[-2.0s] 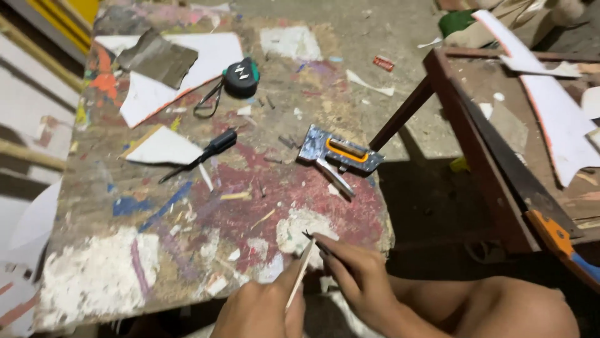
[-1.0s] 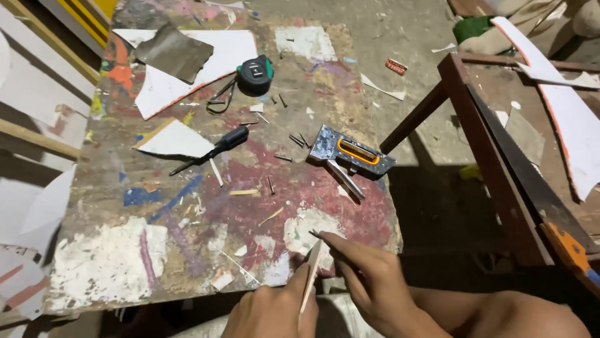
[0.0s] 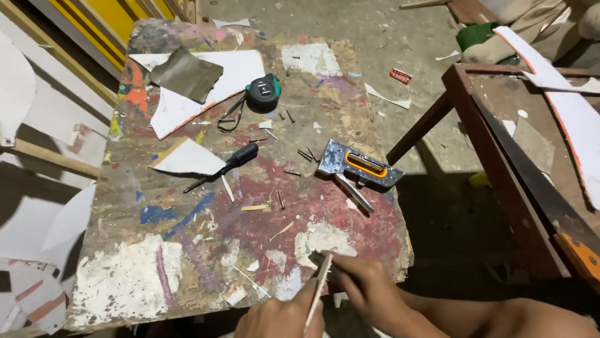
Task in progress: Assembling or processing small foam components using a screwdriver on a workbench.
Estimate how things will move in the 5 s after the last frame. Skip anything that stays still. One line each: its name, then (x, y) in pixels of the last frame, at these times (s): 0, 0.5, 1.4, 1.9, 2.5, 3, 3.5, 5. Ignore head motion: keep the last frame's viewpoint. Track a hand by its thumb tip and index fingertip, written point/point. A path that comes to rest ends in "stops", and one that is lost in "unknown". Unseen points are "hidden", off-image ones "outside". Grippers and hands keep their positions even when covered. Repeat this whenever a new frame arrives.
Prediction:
leaf-shaped white foam piece: (318, 289) (322, 294) (296, 278) (279, 268) (258, 264) (264, 252) (269, 239) (146, 139)
small folded sandpaper: (320, 259) (330, 256) (326, 265) (325, 270) (324, 268) (327, 268) (352, 233) (322, 227)
left hand: (321, 304)/(321, 274) (313, 320)/(326, 269) unknown
right hand: (336, 273)/(320, 256) (348, 277)/(331, 257) (344, 279)/(330, 257) (338, 283)/(325, 258) (339, 285)/(324, 257) (344, 283)/(328, 258) (358, 251)/(349, 225) (347, 248)/(327, 219)

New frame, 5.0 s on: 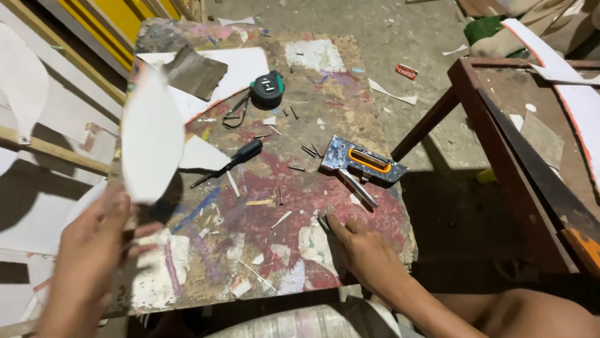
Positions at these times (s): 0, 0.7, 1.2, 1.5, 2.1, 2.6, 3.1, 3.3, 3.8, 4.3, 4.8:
leaf-shaped white foam piece: (151, 136) (158, 152) stops
small folded sandpaper: (324, 223) (323, 221) (323, 220) (324, 220) (307, 218) (313, 224) (319, 231) stops
black screwdriver: (230, 163) (230, 163) (252, 180) (269, 192) (257, 221) (279, 196) (343, 171) (338, 173) (350, 173) (345, 176) (309, 200)
triangular white foam piece: (202, 155) (202, 155) (248, 199) (275, 226) (254, 289) (240, 265) (274, 258) (274, 258) (274, 258) (274, 258) (260, 234)
small dark screw: (280, 195) (280, 195) (280, 195) (280, 195) (280, 195) (280, 195) (280, 195) (312, 195) (300, 208) (287, 222) (272, 239)
left hand: (121, 199)/(115, 192) (156, 169)/(154, 175) (270, 180)/(275, 164) (253, 204)/(255, 206) (232, 255)/(227, 261) (229, 236)/(225, 228) (274, 220)/(277, 212) (298, 212)/(312, 198) (310, 196)/(318, 189) (228, 251)/(242, 238) (264, 255)/(275, 255)
right hand: (349, 243)/(329, 214) (341, 243)/(326, 214) (338, 230)/(329, 233) (332, 233)/(330, 231) (302, 219)/(312, 203) (294, 202)/(299, 186) (345, 154)/(354, 138) (337, 162)/(344, 144) (350, 167)/(363, 144) (350, 166)/(360, 153) (316, 183)/(323, 167)

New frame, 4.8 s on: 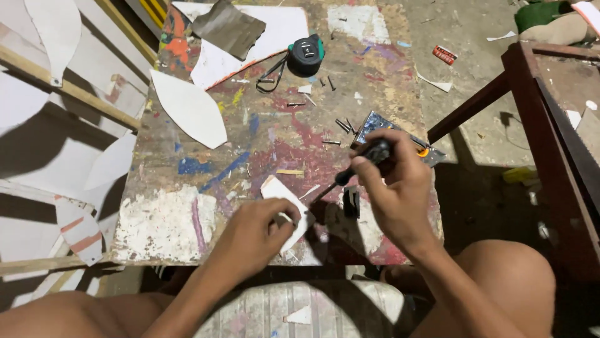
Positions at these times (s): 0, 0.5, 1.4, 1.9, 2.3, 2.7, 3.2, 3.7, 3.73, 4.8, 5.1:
black screwdriver: (347, 175) (331, 189) (327, 196) (333, 199) (332, 203) (335, 201) (321, 189) (330, 186) (331, 182) (318, 188) (319, 197)
triangular white foam piece: (284, 205) (278, 202) (277, 199) (275, 195) (276, 195) (277, 196) (285, 222) (290, 208) (292, 206) (288, 229) (287, 234)
small dark screw: (306, 210) (291, 216) (290, 225) (289, 223) hidden hidden hidden hidden hidden hidden hidden
left hand: (288, 226)/(299, 227) (293, 221)/(300, 215) (290, 221)/(301, 213) (295, 224)/(301, 212) (278, 225)/(287, 226) (291, 234)/(314, 197) (301, 206)/(319, 192) (319, 197)/(328, 181) (321, 192)/(328, 181) (312, 185)/(330, 184) (310, 187)/(324, 178)
right hand: (357, 158)/(366, 142) (334, 176)/(341, 155) (337, 195)/(333, 158) (333, 189)/(356, 189) (335, 201)/(334, 160) (334, 187)/(359, 187) (354, 182)/(339, 158) (345, 158)/(387, 185) (349, 159)/(389, 184) (357, 187)/(341, 163) (343, 197)/(337, 168)

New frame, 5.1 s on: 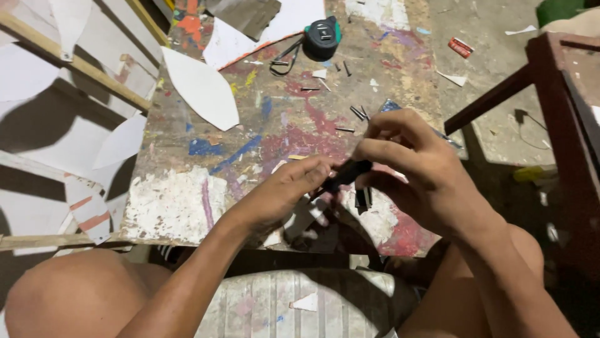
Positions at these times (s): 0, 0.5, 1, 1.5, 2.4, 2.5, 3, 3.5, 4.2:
black screwdriver: (337, 179) (334, 181) (344, 187) (346, 185) (349, 166) (348, 166) (348, 170) (340, 178) (338, 172)
triangular white foam piece: (298, 218) (298, 215) (300, 217) (302, 218) (305, 219) (304, 218) (302, 218) (298, 204) (295, 206)
left hand: (326, 170)/(339, 163) (328, 174)/(349, 177) (336, 184)/(346, 181) (333, 168)/(337, 198) (335, 163)/(346, 165) (328, 159)/(343, 174) (316, 172)/(334, 173) (323, 170)/(332, 182) (320, 167)/(336, 180)
right hand: (361, 181)/(358, 150) (366, 182)/(345, 155) (329, 173)/(392, 183) (377, 179)/(354, 153) (374, 154)/(369, 125) (376, 151)/(369, 127) (340, 149)/(388, 178) (355, 173)/(359, 147) (363, 166)/(356, 130)

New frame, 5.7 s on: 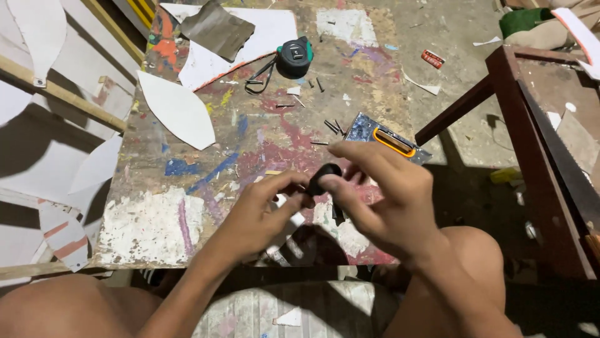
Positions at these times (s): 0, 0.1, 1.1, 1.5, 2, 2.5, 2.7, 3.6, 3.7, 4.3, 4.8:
black screwdriver: (318, 184) (314, 180) (322, 187) (314, 187) (318, 194) (315, 210) (314, 200) (326, 188) (328, 184) (322, 187) (313, 189)
triangular white foam piece: (283, 218) (284, 220) (280, 224) (278, 218) (261, 195) (263, 200) (260, 202) (259, 194) (260, 193) (262, 197) (262, 198)
left hand: (309, 198)/(317, 187) (300, 190)/(316, 182) (311, 191)/(326, 190) (310, 208)/(311, 187) (321, 219)/(320, 187) (310, 207)/(312, 217) (307, 186)/(329, 199) (322, 204)/(327, 187) (316, 197)/(325, 187) (309, 200)/(317, 200) (301, 193)/(320, 207)
right hand: (327, 182)/(333, 160) (340, 182)/(326, 158) (349, 186)/(316, 172) (344, 182)/(314, 162) (318, 160)/(354, 191) (316, 189)/(316, 162) (336, 204)/(318, 176) (328, 187)/(330, 171) (331, 188)/(333, 168) (327, 189)/(355, 177) (334, 188)/(331, 154)

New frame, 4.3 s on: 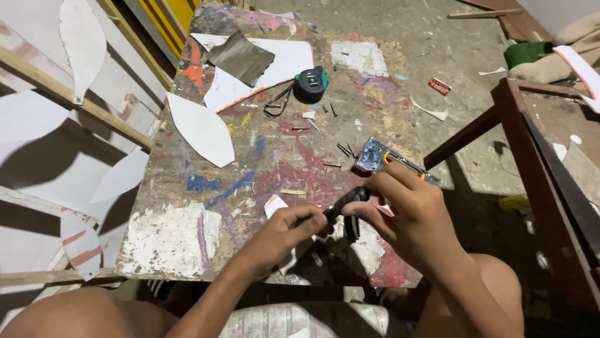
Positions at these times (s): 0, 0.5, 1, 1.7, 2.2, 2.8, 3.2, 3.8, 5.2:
black screwdriver: (339, 207) (331, 208) (341, 216) (340, 208) (344, 212) (343, 215) (344, 211) (341, 220) (314, 243)
triangular white foam piece: (279, 214) (280, 215) (280, 212) (285, 225) (294, 242) (287, 239) (280, 236) (281, 237) (237, 254)
left hand: (324, 218)/(331, 218) (318, 212)/(334, 226) (324, 231)/(329, 224) (316, 219)/(324, 215) (318, 233)/(320, 223) (318, 225)/(325, 226) (324, 230)/(315, 231) (316, 232)/(320, 235) (243, 239)/(226, 213)
right hand: (344, 209)/(371, 198) (351, 208)/(348, 177) (336, 207)/(381, 213) (338, 195)/(365, 194) (340, 201)/(370, 195) (352, 196)/(388, 209) (356, 202)/(382, 209) (364, 206)/(372, 207) (352, 237)/(350, 228)

